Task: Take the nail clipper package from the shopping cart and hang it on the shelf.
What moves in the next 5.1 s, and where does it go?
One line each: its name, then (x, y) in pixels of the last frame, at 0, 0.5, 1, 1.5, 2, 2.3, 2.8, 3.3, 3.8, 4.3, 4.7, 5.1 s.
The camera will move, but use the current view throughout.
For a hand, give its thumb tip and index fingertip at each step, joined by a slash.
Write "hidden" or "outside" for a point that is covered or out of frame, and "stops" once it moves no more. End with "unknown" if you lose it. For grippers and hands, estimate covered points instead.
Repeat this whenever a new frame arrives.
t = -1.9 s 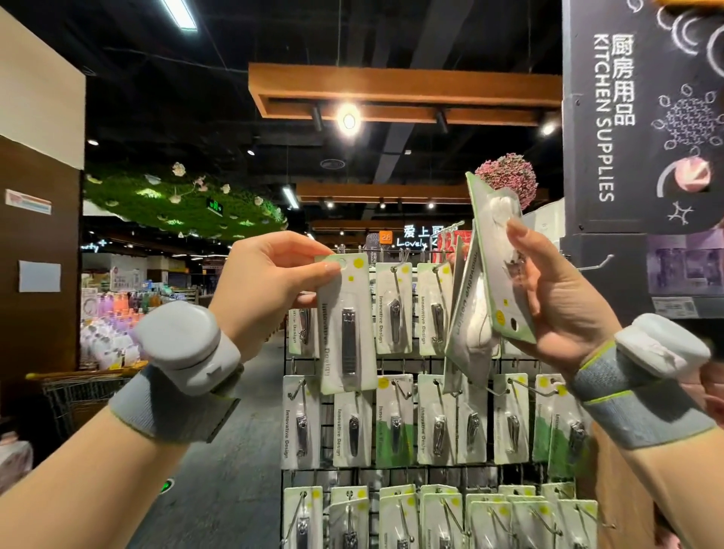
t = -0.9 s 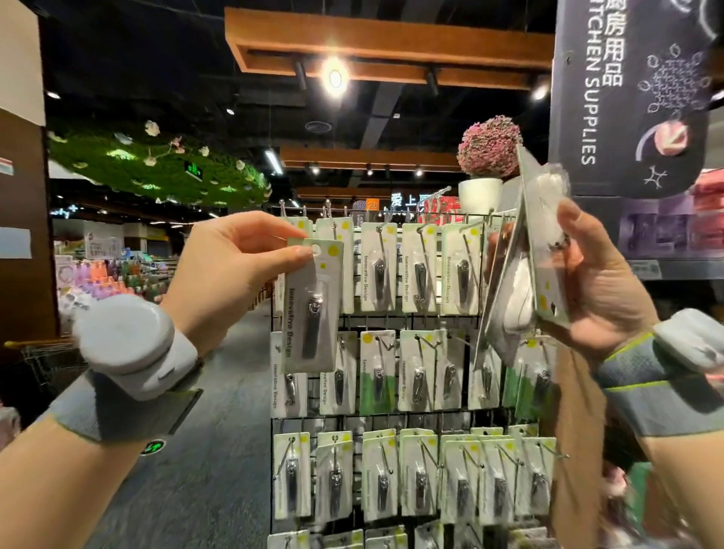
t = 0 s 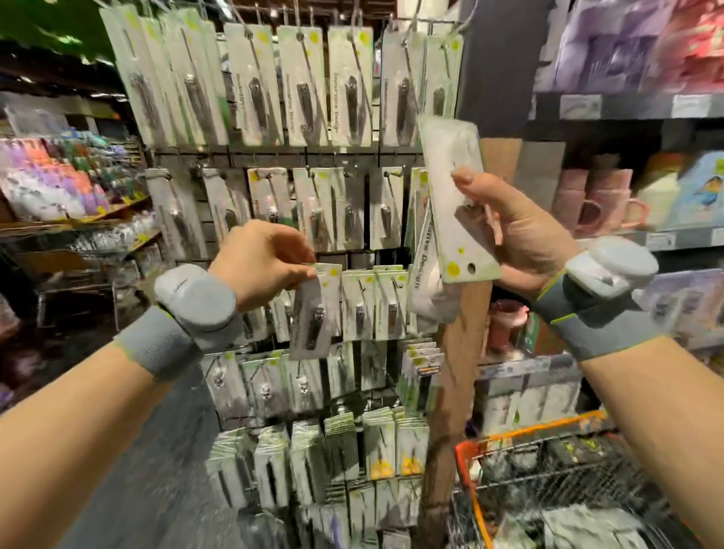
small dark nail clipper package: hidden hidden hidden hidden hidden hidden (332, 237) (297, 225) (235, 297) (265, 323) (282, 313) (281, 310)
large silver nail clipper package: (431, 277) (380, 297) (365, 297) (360, 290) (361, 292) (355, 279) (383, 244) (365, 263) (341, 315) (297, 322) (299, 305) (298, 300)
large silver nail clipper package: (459, 200) (401, 229) (385, 230) (379, 229) (380, 232) (384, 215) (417, 184) (386, 198) (356, 252) (313, 262) (314, 248) (315, 244)
left hand: (317, 271)/(314, 268) (311, 283)/(317, 281) (310, 285)/(318, 287) (307, 278)/(316, 278) (316, 243)/(320, 246) (356, 224)/(366, 244) (325, 211)/(319, 211) (293, 187)/(289, 191) (236, 254)/(235, 247) (277, 292)/(275, 287) (267, 284)/(279, 285) (267, 273)/(279, 276)
right hand: (439, 187)/(428, 177) (397, 215)/(390, 215) (379, 213)/(378, 215) (372, 214)/(372, 214) (373, 213)/(374, 214) (371, 190)/(373, 192) (404, 149)/(386, 152) (374, 182)/(365, 179) (353, 237)/(349, 235) (310, 250)/(304, 251) (303, 232)/(307, 232) (305, 230)/(307, 228)

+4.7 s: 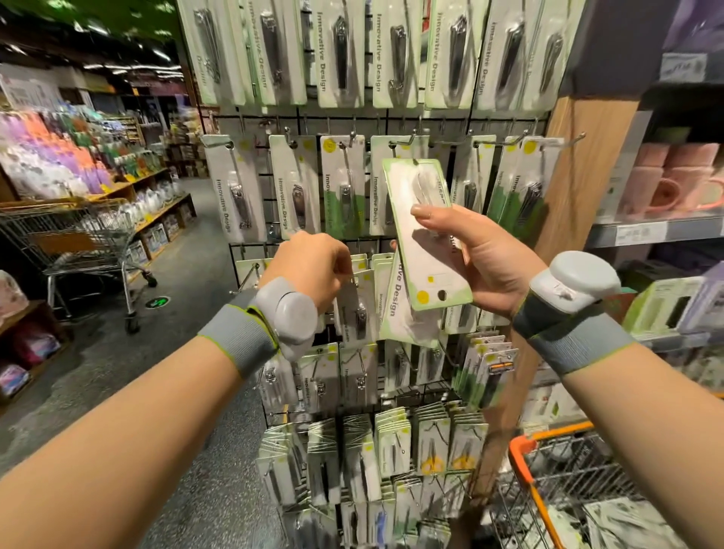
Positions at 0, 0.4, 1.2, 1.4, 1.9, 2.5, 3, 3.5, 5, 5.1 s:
large silver nail clipper package: (407, 303) (414, 293) (444, 219) (420, 202) (389, 215) (350, 347) (263, 436) (289, 428) (296, 428) (296, 428)
large silver nail clipper package: (428, 234) (431, 229) (471, 178) (517, 155) (516, 174) (426, 287) (352, 364) (350, 395) (368, 395) (363, 378)
left hand: (339, 274)/(353, 276) (336, 262)/(349, 265) (405, 175)/(408, 179) (386, 162)/(387, 169) (355, 170)/(355, 155) (334, 266)/(328, 259) (283, 360)/(282, 358) (294, 381)/(303, 379) (334, 359)/(345, 351) (321, 349)/(328, 345)
right hand: (418, 215)/(417, 215) (423, 212)/(416, 210) (437, 175)/(440, 169) (524, 120)/(484, 124) (497, 147)/(474, 151) (397, 267)/(399, 261) (342, 362)/(356, 344) (333, 408)/(343, 376) (355, 411)/(367, 392) (378, 395)/(388, 377)

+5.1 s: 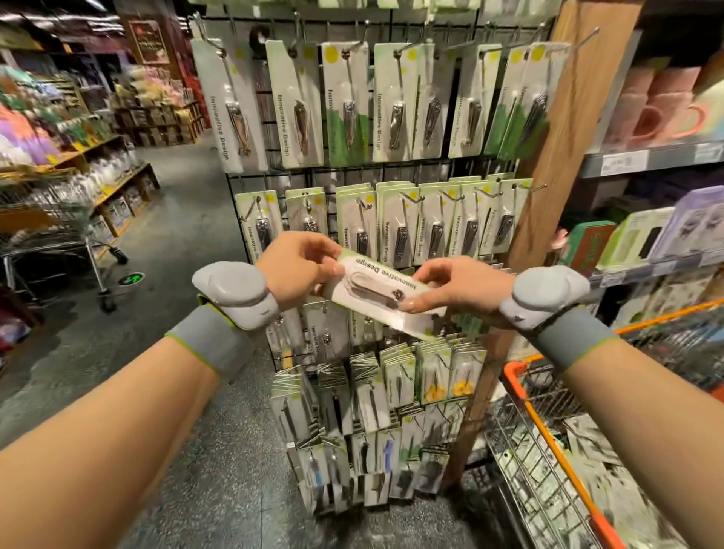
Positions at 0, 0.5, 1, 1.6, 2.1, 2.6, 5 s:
large silver nail clipper package: (382, 294) (415, 322) (384, 328) (372, 315) (370, 314) (380, 327) hidden
left hand: (337, 272)/(345, 265) (380, 310)/(387, 283) (377, 303)/(375, 298) (355, 290)/(363, 293) (349, 283)/(353, 278) (396, 285)/(394, 284) (614, 442)/(601, 438)
right hand: (398, 310)/(405, 294) (398, 295)/(398, 293) (385, 311)/(394, 302) (384, 293)/(381, 290) (382, 286)/(380, 282) (428, 282)/(420, 277) (620, 437)/(622, 436)

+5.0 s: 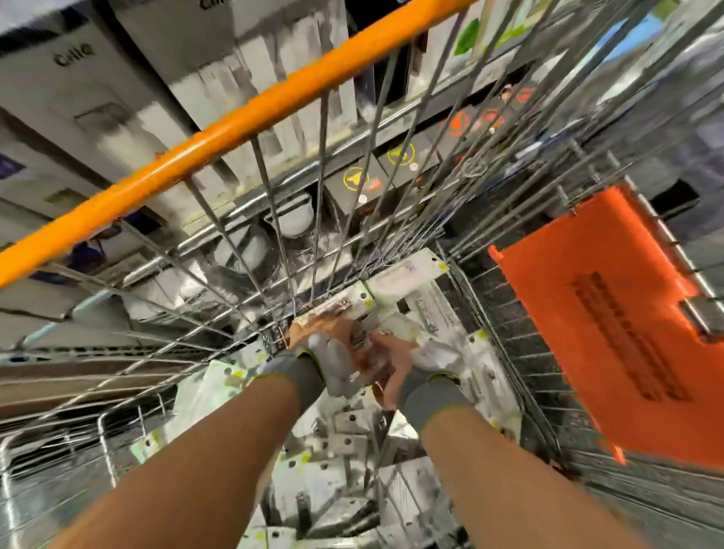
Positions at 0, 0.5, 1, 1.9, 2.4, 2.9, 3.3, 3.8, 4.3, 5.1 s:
ridged nail clipper package: hidden (359, 349) (364, 333) (407, 336) (416, 348) (434, 372) hidden hidden hidden hidden
large silver nail clipper package: hidden (388, 364) (417, 338) (441, 323) (461, 335) (501, 360) hidden hidden hidden hidden
left hand: (364, 344)/(355, 331) (398, 349)/(384, 345) (355, 331)/(359, 319) (352, 369)/(345, 346) (331, 364)/(319, 344) (357, 385)/(363, 397) unknown
right hand: (371, 339)/(370, 341) (377, 329)/(363, 344) (413, 311)/(406, 334) (436, 306)/(417, 286) unknown

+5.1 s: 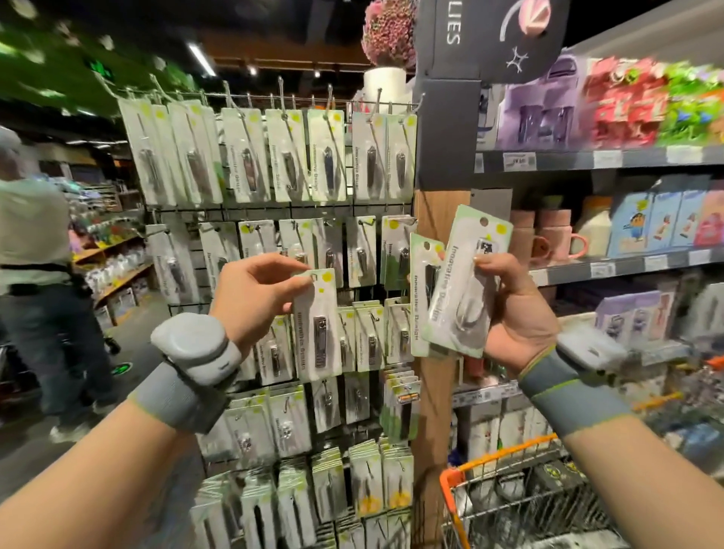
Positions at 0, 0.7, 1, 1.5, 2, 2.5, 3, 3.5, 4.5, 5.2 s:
small dark nail clipper package: (318, 325) (321, 317) (383, 326) (414, 334) (414, 335) (405, 329) (409, 329) (409, 329) hidden hidden
ridged nail clipper package: (427, 294) (386, 268) (439, 267) (458, 270) (454, 270) (448, 270) (444, 265) (395, 272) (161, 351) (122, 379)
large silver nail clipper package: (468, 282) (435, 266) (474, 265) (482, 269) (477, 267) (470, 268) (466, 260) (460, 250) (254, 309) (190, 318)
left hand: (311, 277)/(312, 270) (329, 284)/(328, 279) (392, 297)/(391, 294) (410, 308)/(409, 306) (405, 307)/(412, 310) (390, 305)/(400, 306) (427, 236)/(425, 253) (380, 240)/(375, 250) (190, 302)/(183, 306) (154, 340)/(140, 342)
right hand: (480, 270)/(462, 246) (444, 253)/(431, 235) (486, 252)/(463, 235) (493, 254)/(470, 241) (485, 256)/(472, 245) (476, 254)/(456, 244) (472, 244)/(433, 231) (464, 237)/(429, 227) (232, 303)/(223, 294) (184, 310)/(166, 310)

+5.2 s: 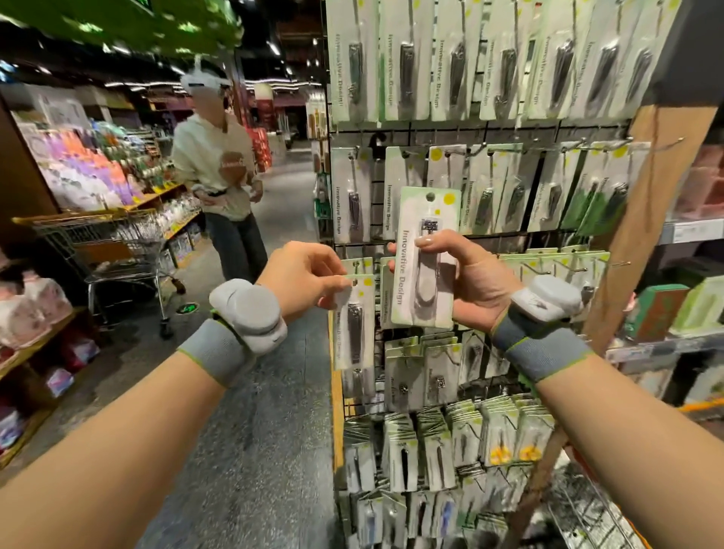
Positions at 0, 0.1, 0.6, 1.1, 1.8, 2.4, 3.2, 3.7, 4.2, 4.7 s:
ridged nail clipper package: (354, 323) (346, 327) (354, 323) (356, 306) (361, 297) hidden hidden hidden hidden hidden
large silver nail clipper package: (425, 258) (419, 259) (413, 255) (417, 252) (441, 244) (511, 238) (490, 228) (482, 318) (500, 370) (475, 410)
ridged nail clipper package: hidden hidden hidden hidden hidden hidden (572, 234) (539, 302) (544, 346) (547, 363)
left hand: (351, 282)/(343, 284) (349, 287)/(341, 288) (349, 283)/(344, 286) (351, 276)/(351, 278) (363, 218)/(368, 220) (532, 244)/(495, 205) (513, 242)/(497, 204) (497, 296)/(494, 303) (499, 316)/(500, 299) (471, 369)/(465, 365)
right hand: (416, 248)/(397, 247) (410, 248)/(391, 246) (404, 246)/(388, 244) (399, 241)/(385, 236) (427, 234)/(415, 231) (509, 194)/(506, 202) (572, 200)/(530, 208) (527, 265)/(507, 268) (534, 314)/(516, 316) (536, 335)/(521, 344)

